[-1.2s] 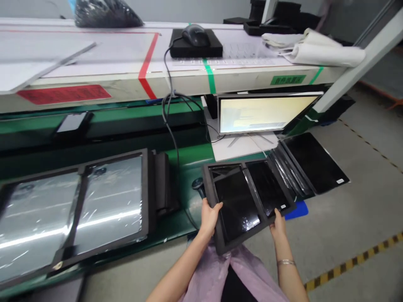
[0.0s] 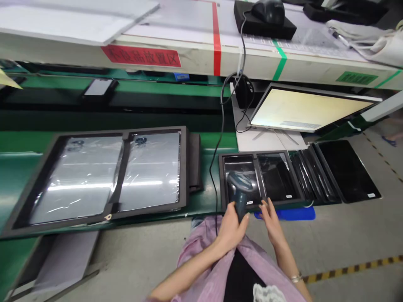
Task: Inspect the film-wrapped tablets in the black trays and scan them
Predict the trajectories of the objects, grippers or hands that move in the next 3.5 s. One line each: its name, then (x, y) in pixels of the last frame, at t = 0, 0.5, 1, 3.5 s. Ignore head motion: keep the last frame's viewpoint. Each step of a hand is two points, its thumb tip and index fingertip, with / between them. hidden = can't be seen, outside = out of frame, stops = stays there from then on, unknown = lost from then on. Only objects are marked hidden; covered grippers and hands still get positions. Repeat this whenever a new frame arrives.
black corded barcode scanner: (241, 193) (279, 228) (273, 223) hidden
left hand: (247, 217)/(241, 206) (235, 206)/(238, 207) (233, 211)/(233, 207) (129, 185)/(126, 181)

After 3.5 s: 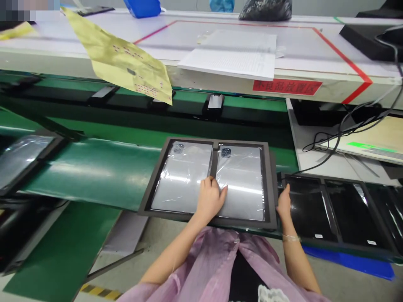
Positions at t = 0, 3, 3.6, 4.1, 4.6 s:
film-wrapped gray tablet: (241, 182) (243, 193) hidden hidden (252, 186)
left hand: (223, 187)/(218, 183) (168, 149)/(168, 153) unknown

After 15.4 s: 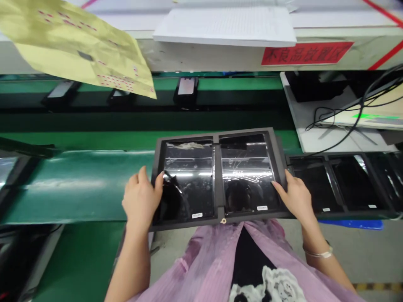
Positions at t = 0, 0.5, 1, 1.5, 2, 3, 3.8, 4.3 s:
black foam tray with gold tag: (219, 178) (268, 197) (365, 200) (343, 184) (338, 185) stops
black corded barcode scanner: hidden hidden (297, 175) (297, 175) (294, 176) (394, 240) outside outside
film-wrapped gray tablet: (249, 173) (297, 194) (391, 201) (361, 181) stops
film-wrapped gray tablet: (188, 181) (227, 193) (324, 196) (315, 185) (320, 186) stops
left hand: (167, 175)/(153, 171) (204, 188)/(193, 188) (313, 191)/(306, 187) (303, 179)/(295, 179) (292, 202)/(287, 191) (255, 195)/(261, 180) (260, 192)/(269, 177) (259, 191)/(268, 177)
right hand: (276, 181)/(285, 170) (346, 212)/(346, 201) outside (395, 183)/(396, 180) (291, 181)/(294, 170) (382, 244)/(378, 239) outside outside

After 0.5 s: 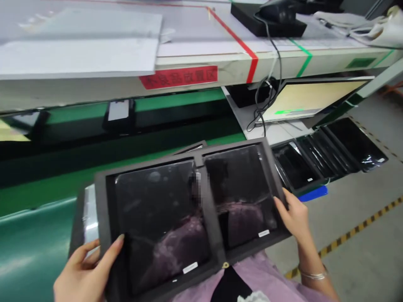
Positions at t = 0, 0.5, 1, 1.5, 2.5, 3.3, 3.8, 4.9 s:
black foam tray with gold tag: (207, 214) (299, 180) (286, 171) stops
black corded barcode scanner: hidden (244, 176) (244, 176) (242, 178) (318, 207) (352, 190) (352, 185) hidden
film-wrapped gray tablet: (239, 197) (317, 173) (298, 163) stops
film-wrapped gray tablet: (162, 226) (275, 186) (268, 177) stops
black foam pad with two wrapped tablets: (88, 214) (88, 214) (88, 214) (88, 214) (88, 214) (88, 214) (88, 214) (155, 207)
left hand: (122, 235)/(110, 240) (259, 187)/(256, 184) (254, 177)/(249, 178) (235, 207)/(232, 198) (208, 211)/(209, 194) (211, 206)/(212, 190) (210, 205)/(211, 190) (99, 248)/(67, 256)
right hand: (277, 200)/(278, 189) (340, 172)/(343, 169) (315, 158)/(316, 156) (242, 183)/(244, 172) (314, 214)/(312, 209) (344, 195)/(343, 192) (345, 189)/(345, 187) (240, 183)/(244, 177)

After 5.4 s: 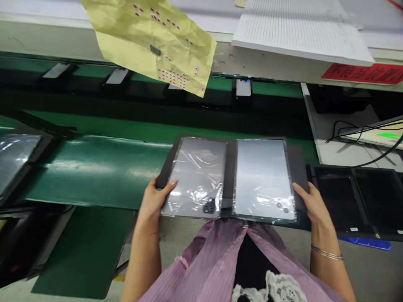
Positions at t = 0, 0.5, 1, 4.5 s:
black foam pad with two wrapped tablets: (230, 179) (144, 178) (118, 170) (147, 167)
film-wrapped gray tablet: hidden (267, 173) (267, 173) (323, 187)
left hand: (176, 182)/(168, 177) (103, 194)/(98, 196) (104, 172)/(93, 173) unknown
right hand: (293, 183)/(294, 179) (191, 164)/(198, 156) (159, 177)/(164, 161) (365, 203)/(369, 178)

